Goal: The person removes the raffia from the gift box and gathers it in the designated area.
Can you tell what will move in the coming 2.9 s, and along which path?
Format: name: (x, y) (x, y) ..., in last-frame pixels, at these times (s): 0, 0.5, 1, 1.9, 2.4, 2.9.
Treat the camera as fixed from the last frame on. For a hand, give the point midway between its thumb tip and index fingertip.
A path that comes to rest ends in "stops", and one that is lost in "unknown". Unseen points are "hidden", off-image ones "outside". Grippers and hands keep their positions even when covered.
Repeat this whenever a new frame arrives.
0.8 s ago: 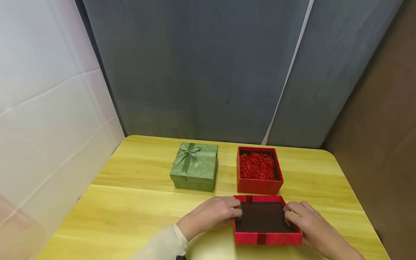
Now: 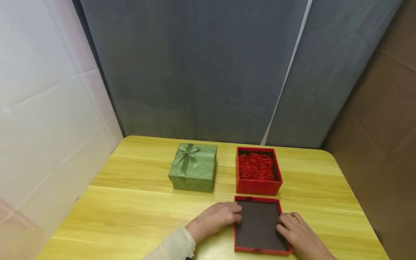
bunch of red raffia: (256, 167) (256, 167) (252, 165) (258, 160) (311, 175) (308, 184)
left hand: (226, 220) (231, 178) (233, 162) stops
right hand: (266, 235) (267, 187) (239, 167) (249, 155) (302, 163) (297, 164)

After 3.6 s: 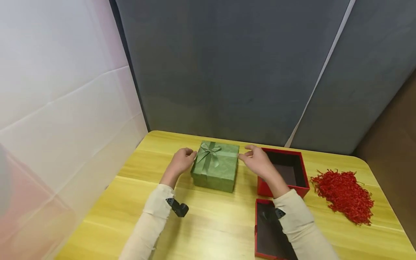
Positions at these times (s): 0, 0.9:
right hand: (233, 149) (229, 157)

